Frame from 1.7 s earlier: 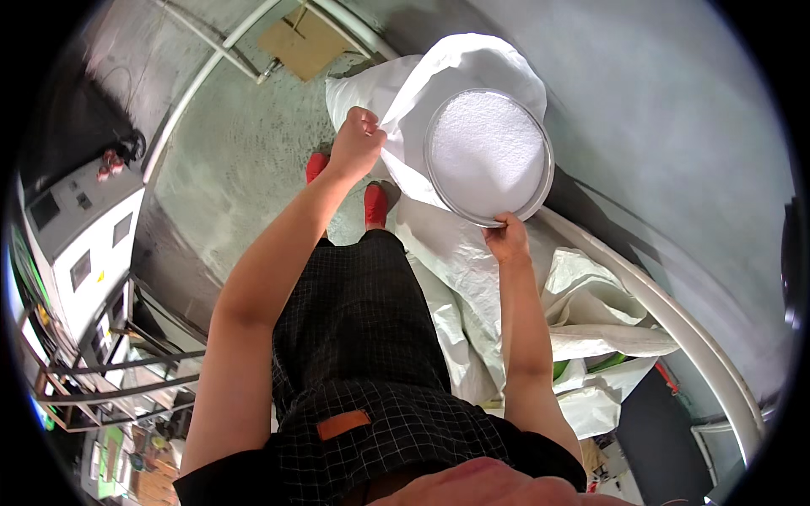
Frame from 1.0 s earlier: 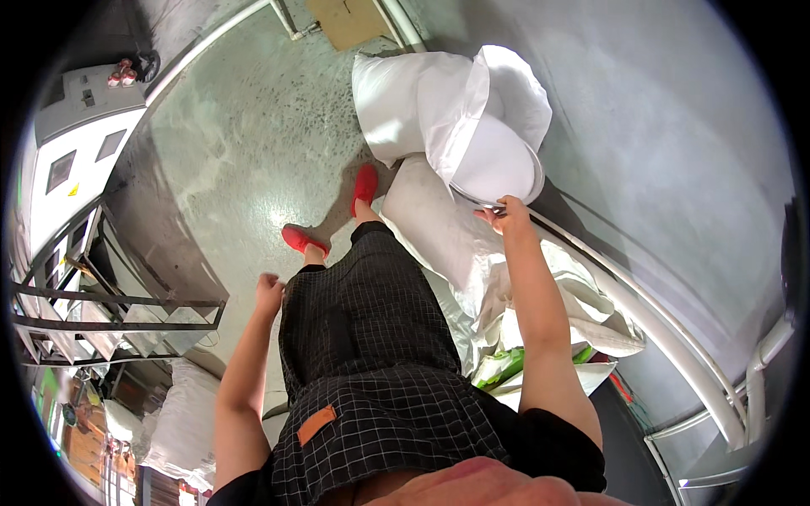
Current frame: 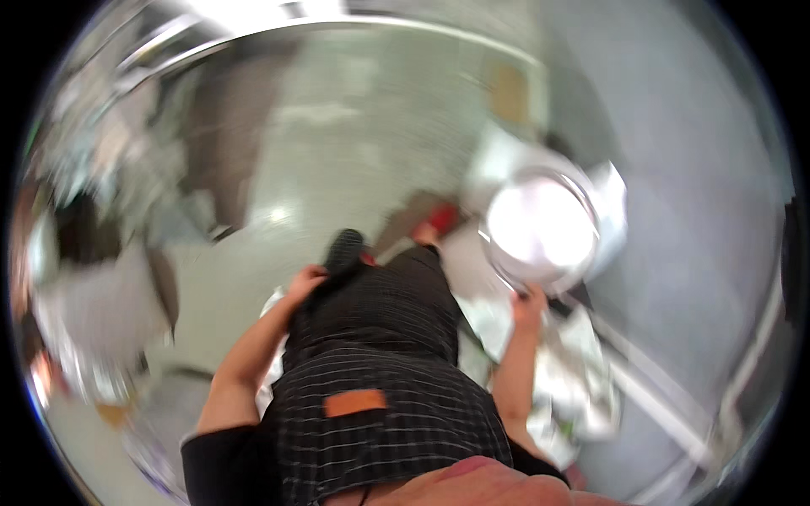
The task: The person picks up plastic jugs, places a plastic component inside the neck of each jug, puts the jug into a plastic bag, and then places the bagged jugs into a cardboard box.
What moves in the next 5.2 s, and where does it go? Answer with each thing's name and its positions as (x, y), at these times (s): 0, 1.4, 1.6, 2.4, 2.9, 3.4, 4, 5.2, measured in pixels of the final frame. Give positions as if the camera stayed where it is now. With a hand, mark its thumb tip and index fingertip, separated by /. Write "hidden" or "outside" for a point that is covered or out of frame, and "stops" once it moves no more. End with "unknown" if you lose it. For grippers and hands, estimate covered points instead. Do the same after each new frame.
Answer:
round metal bowl of white granules: (540, 230) (102, 267) (106, 192) (102, 151) (102, 151) hidden hidden hidden
left hand: (331, 276)/(333, 270) (176, 349)/(174, 343) (201, 366)/(203, 363) (173, 370)/(177, 367) (141, 355)/(143, 353) (103, 389)/(101, 388) (95, 399)/(94, 397) (97, 380)/(97, 379)
right hand: (523, 298)/(523, 293) (162, 234)/(164, 235) (162, 176)/(166, 173) (208, 213)/(213, 209) (86, 292)/(86, 288) (57, 335)/(57, 334) (74, 329)/(74, 327) (84, 342)/(86, 343)

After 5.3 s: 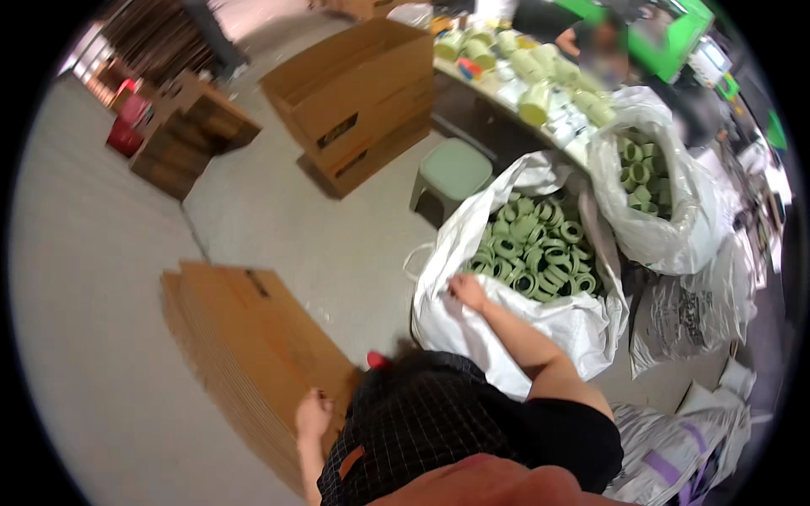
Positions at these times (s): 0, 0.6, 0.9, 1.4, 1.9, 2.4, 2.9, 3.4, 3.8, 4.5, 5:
small light green cup: hidden hidden hidden (397, 29) (397, 29) (393, 33) (401, 7) outside (376, 48) (379, 360) (475, 500)
left hand: (327, 401)/(319, 393) (296, 190)/(298, 177) (302, 122)/(303, 110) (334, 90)/(331, 86) (363, 83)/(355, 86) (367, 82)/(360, 86) (359, 83)/(356, 85) (359, 62)/(368, 60) (384, 84)/(402, 101) (389, 338)/(394, 353) (461, 477)/(465, 470)
right hand: (446, 282)/(448, 293) (402, 159)/(404, 170) (417, 77)/(415, 85) (439, 34)/(438, 39) (394, 55)/(400, 58) (392, 56)/(392, 46) (406, 29)/(406, 19) (417, 26)/(423, 14) (382, 98)/(409, 77) (379, 378)/(411, 391) (446, 505)/(455, 498)

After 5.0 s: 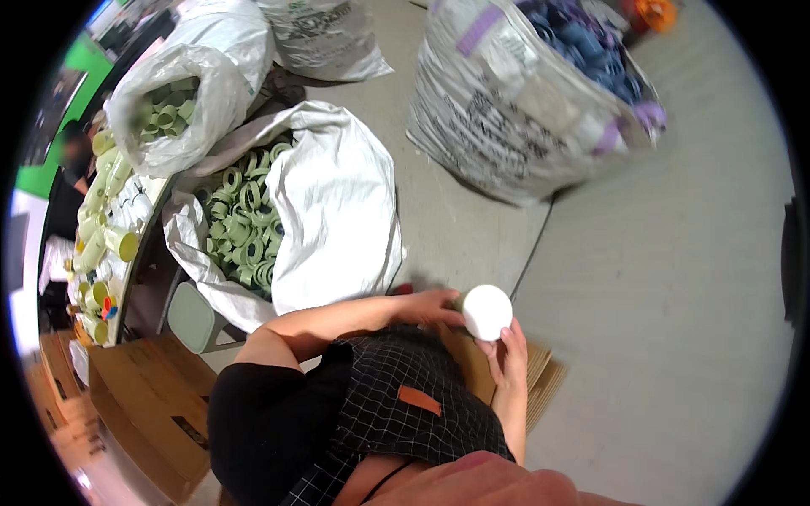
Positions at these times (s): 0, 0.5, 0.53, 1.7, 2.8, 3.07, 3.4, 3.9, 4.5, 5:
small light green cup: (486, 312) (561, 75) (561, 61) outside outside outside outside stops
left hand: (462, 322)/(462, 304) (471, 117)/(474, 124) (467, 109)/(470, 116) outside outside outside outside outside outside outside
right hand: (503, 327)/(500, 307) (583, 92)/(572, 93) (581, 79)/(570, 80) outside outside outside outside stops

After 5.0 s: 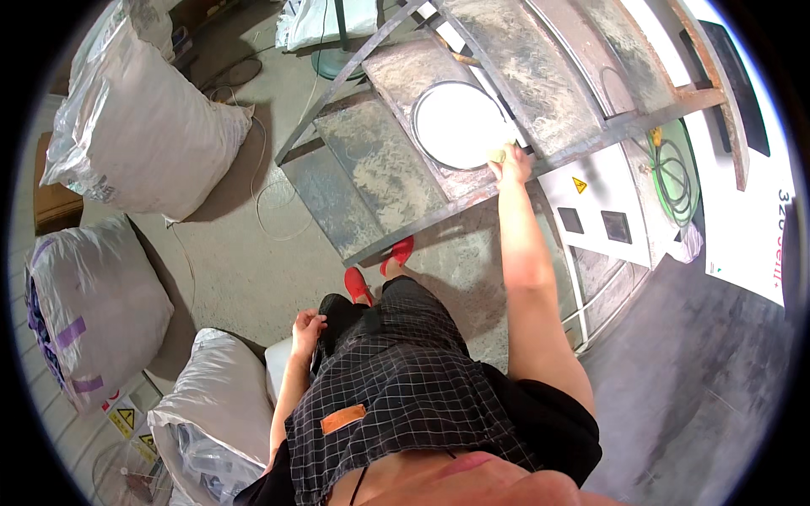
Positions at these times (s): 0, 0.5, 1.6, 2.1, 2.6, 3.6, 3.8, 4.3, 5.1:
round metal bowl of white granules: (458, 125) (458, 125) (458, 125) (458, 125) (458, 125) (458, 125) (458, 125) (441, 138) (662, 61)
small light green cup: (499, 147) (553, 160) (660, 209) stops
left hand: (321, 317)/(318, 312) (312, 292)/(311, 285) (369, 303)/(365, 298) (276, 329)/(280, 333) (211, 290)/(215, 285) (169, 256)/(170, 262) (175, 229)/(175, 235) (212, 107)/(213, 113) (212, 82)/(208, 85)
right hand: (504, 143)/(509, 144) (561, 176)/(548, 169) (562, 231)/(560, 230) (364, 248)/(366, 249) (317, 241)/(321, 245) (405, 175)/(408, 180) (437, 159)/(436, 169) (402, 201)/(400, 201) (624, 157)/(623, 157)

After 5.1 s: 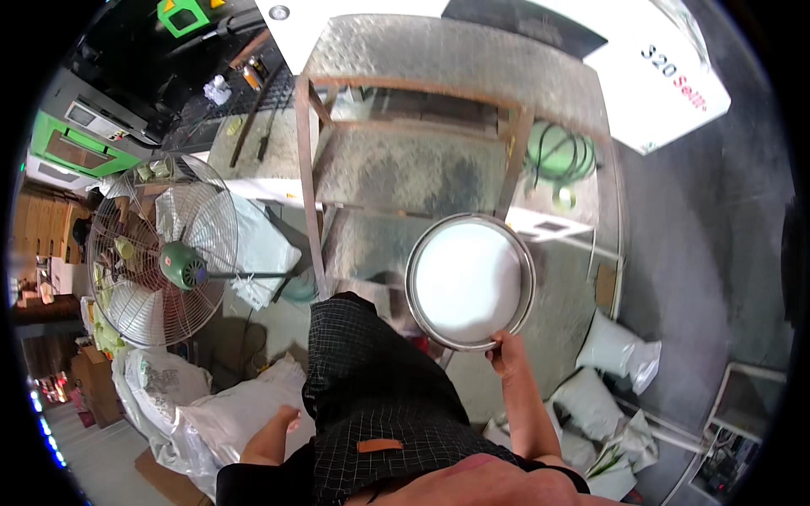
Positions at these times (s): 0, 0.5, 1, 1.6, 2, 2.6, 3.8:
round metal bowl of white granules: (470, 281) (538, 192) (563, 10) outside outside outside outside
left hand: (299, 413)/(300, 416) (309, 145)/(302, 146) (322, 198)/(320, 204) (266, 47)/(261, 55) unknown
right hand: (494, 331)/(494, 332) (545, 291)/(545, 295) (599, 98)/(607, 104) outside outside unknown

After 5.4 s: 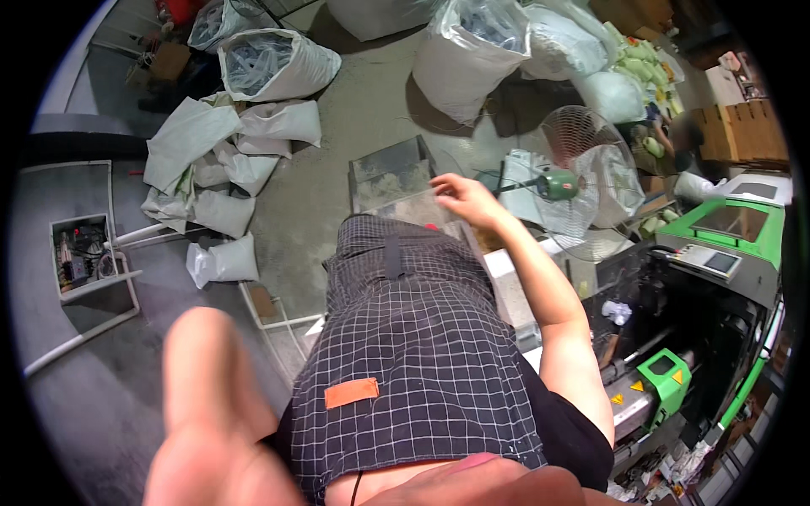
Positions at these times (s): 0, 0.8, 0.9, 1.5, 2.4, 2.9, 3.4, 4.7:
bulk bag of blue rings with purple straps: (380, 15) (380, 15) (380, 15) (380, 15) outside outside outside outside
right hand: (440, 200)/(434, 184) (446, 144)/(448, 144) (449, 136)/(450, 136) (418, 101)/(420, 99) outside outside outside outside

